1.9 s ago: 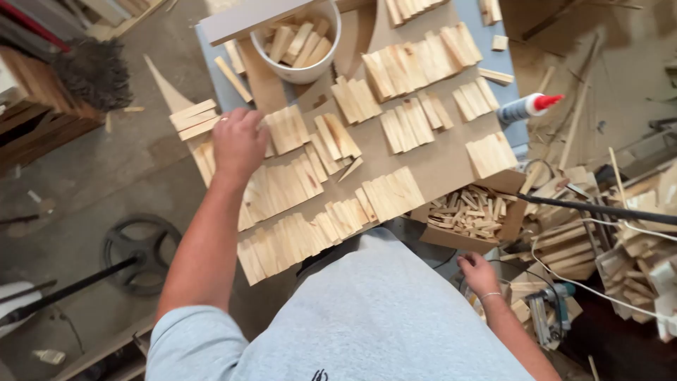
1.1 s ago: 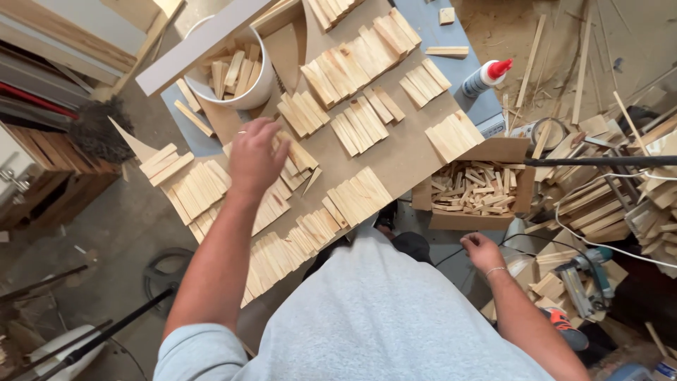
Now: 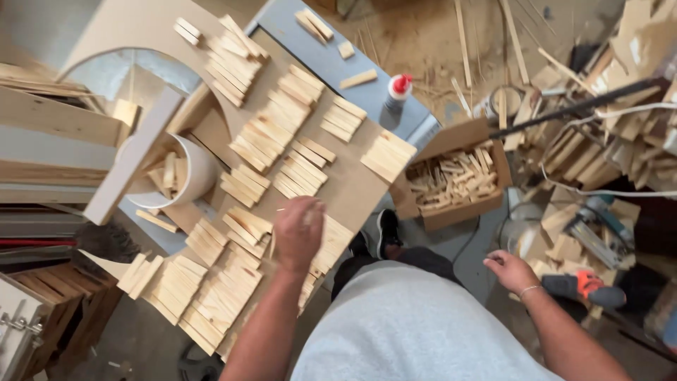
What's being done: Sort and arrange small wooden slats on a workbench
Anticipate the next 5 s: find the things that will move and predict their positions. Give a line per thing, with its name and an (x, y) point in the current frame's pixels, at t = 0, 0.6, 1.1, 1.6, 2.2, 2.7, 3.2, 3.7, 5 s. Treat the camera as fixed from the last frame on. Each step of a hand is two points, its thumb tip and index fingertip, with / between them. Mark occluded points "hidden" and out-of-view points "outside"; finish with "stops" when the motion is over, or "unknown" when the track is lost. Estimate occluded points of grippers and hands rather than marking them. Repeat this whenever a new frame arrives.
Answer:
bundle of pale wooden slats: hidden hidden hidden hidden hidden hidden (464, 187) (462, 181) (430, 173)
left hand: (323, 206)/(323, 203) (443, 236)/(437, 231) (457, 234)/(452, 228) (433, 249)/(423, 253) (426, 256)/(418, 257) (427, 254)/(418, 256) (440, 219)/(436, 222) (450, 173)/(455, 164) (430, 168)/(435, 166)
right hand: (486, 260)/(489, 258) (509, 255)/(509, 254) (489, 198)/(492, 195) (429, 175)/(432, 172) (433, 172)/(430, 173) (460, 161)/(460, 163) (462, 183)/(465, 182) (463, 184)/(466, 177) (471, 168)/(485, 156)

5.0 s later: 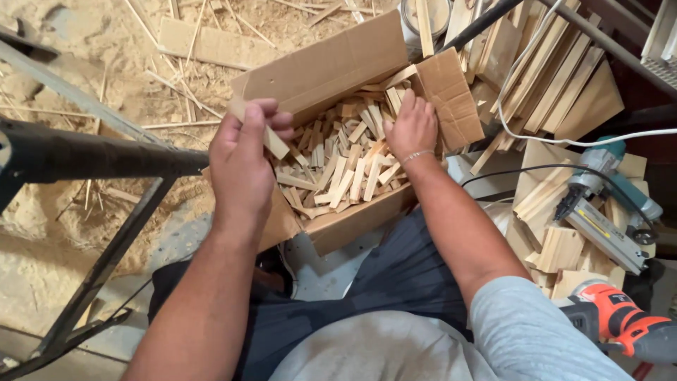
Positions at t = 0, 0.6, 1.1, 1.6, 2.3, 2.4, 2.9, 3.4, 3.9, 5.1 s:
bundle of pale wooden slats: (259, 128) (261, 122) (251, 121) (271, 125) (347, 153) (345, 152) (293, 116) (254, 98) (260, 90) (262, 97)
left hand: (250, 110)/(276, 105) (258, 103)/(283, 103) (252, 100)/(273, 103) (251, 90)/(293, 118) (368, 161)/(368, 158) (366, 161)/(367, 157) (311, 106)/(310, 111) (272, 86)/(259, 113) (279, 75)/(266, 103) (283, 85)/(272, 105)
right hand: (387, 125)/(408, 95) (374, 163)/(362, 162) (352, 145)/(351, 152) (372, 186)/(365, 176) (369, 175)/(359, 164) (368, 174)/(355, 168) (356, 147)/(360, 130) (345, 124)/(367, 99) (297, 215)/(288, 187) (327, 148)/(346, 136)

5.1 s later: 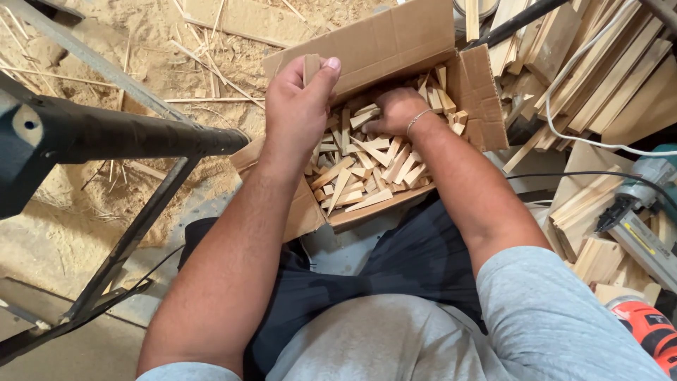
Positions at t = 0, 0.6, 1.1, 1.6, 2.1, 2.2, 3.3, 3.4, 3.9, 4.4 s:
bundle of pale wooden slats: (312, 76) (325, 85) (372, 109) (377, 114) (380, 126) (380, 122) (314, 96) (316, 96) (324, 95) (320, 90)
left hand: (336, 63)/(323, 86) (344, 74)/(345, 89) (404, 111)/(390, 101) (396, 113)/(391, 118) (405, 117)/(403, 113) (402, 125)/(398, 103) (338, 86)/(319, 72) (341, 90)/(322, 69) (347, 87)/(337, 79) (345, 82)/(333, 74)
right hand: (363, 131)/(383, 119) (383, 96)/(390, 98) (409, 74)/(378, 96) (405, 77)/(402, 85) (420, 86)/(419, 76) (430, 82)/(436, 77) (384, 112)/(378, 111) (383, 111)/(381, 115) (371, 115)/(371, 119) (364, 126)/(378, 125)

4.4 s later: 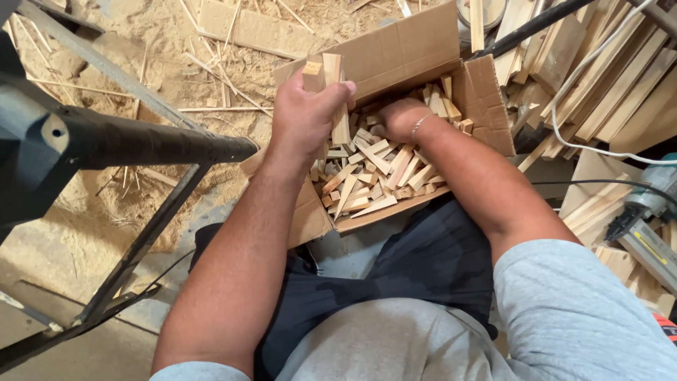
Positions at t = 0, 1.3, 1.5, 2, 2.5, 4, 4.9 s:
bundle of pale wooden slats: (329, 95) (342, 90) (349, 106) (387, 120) (384, 111) (348, 77) (334, 81)
left hand: (352, 88)/(341, 80) (365, 84)/(351, 81) (376, 106)/(364, 102) (418, 127)/(393, 111) (411, 115)/(396, 102) (370, 79)/(358, 77) (364, 94)/(340, 78)
right hand: (370, 132)/(384, 131) (358, 118)/(361, 127) (403, 100)/(374, 109) (445, 86)/(386, 77) (419, 96)/(377, 96) (365, 154)/(361, 156) (366, 143)/(377, 136)

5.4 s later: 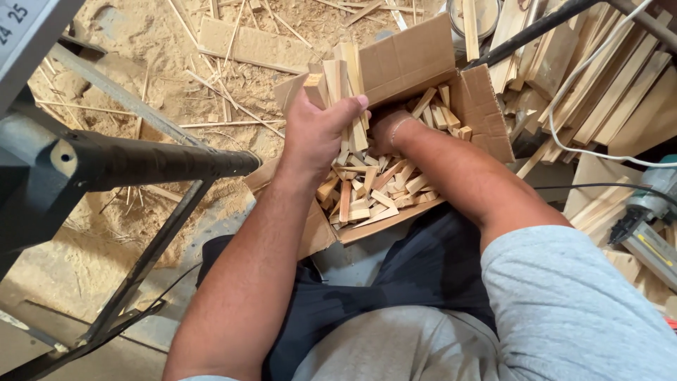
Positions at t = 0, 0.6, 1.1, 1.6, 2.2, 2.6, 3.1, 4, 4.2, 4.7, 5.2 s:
bundle of pale wooden slats: (341, 95) (345, 94) (347, 98) (347, 97) (339, 94) (332, 95) (332, 98) (334, 193) (316, 276) hidden hidden
handful of loose wooden slats: hidden hidden hidden hidden hidden hidden (385, 121) (485, 140) (549, 104) (455, 210) hidden
left hand: (366, 110)/(343, 95) (368, 109)/(346, 96) (375, 110)/(354, 95) (376, 107)/(355, 91) (359, 101)/(342, 85) (351, 101)/(334, 89) (359, 102)/(340, 89) (350, 203)/(341, 205) (335, 292)/(310, 257) unknown
right hand: (367, 156)/(381, 146) (370, 155)/(379, 146) (359, 151)/(370, 150) (361, 141)/(366, 147) (367, 138)/(368, 142) (361, 135)/(365, 135) (381, 135)/(380, 127) (492, 126)/(485, 115) (642, 63)/(647, 75) unknown

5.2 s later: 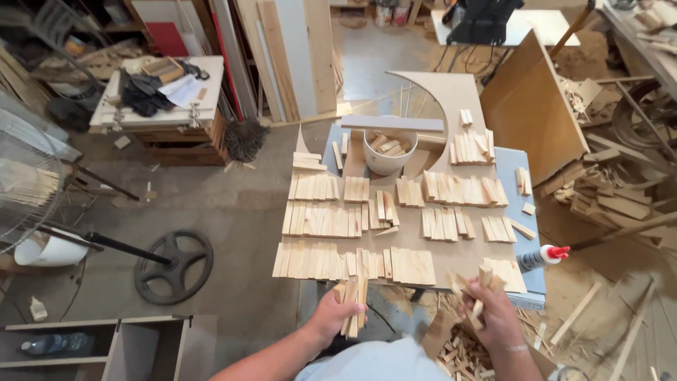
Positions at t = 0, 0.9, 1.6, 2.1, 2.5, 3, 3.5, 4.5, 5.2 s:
bundle of pale wooden slats: (353, 305) (344, 273) (358, 241) (374, 247) (382, 246) (387, 245) (403, 233) stops
handful of loose wooden slats: (477, 293) (407, 230) (400, 234) (413, 228) stops
single pale wooden slat: hidden hidden hidden (412, 249) (407, 249) (471, 270) stops
single pale wooden slat: hidden hidden hidden hidden hidden hidden hidden (456, 253) (468, 271)
left hand: (362, 307)/(364, 303) (355, 277)/(342, 264) (369, 253)/(357, 236) (366, 255)/(370, 240) (369, 257)/(375, 244) (373, 257)/(385, 243) (412, 227)/(409, 218) (452, 252)/(449, 252) (463, 274)/(470, 262)
right hand: (470, 283)/(467, 291) (407, 231)/(410, 229) (404, 249)/(398, 229) (472, 240)/(472, 236) (419, 251)/(417, 245) (474, 276)/(480, 281) (478, 285)/(488, 284) (461, 280)/(473, 274) (464, 282)/(478, 291)

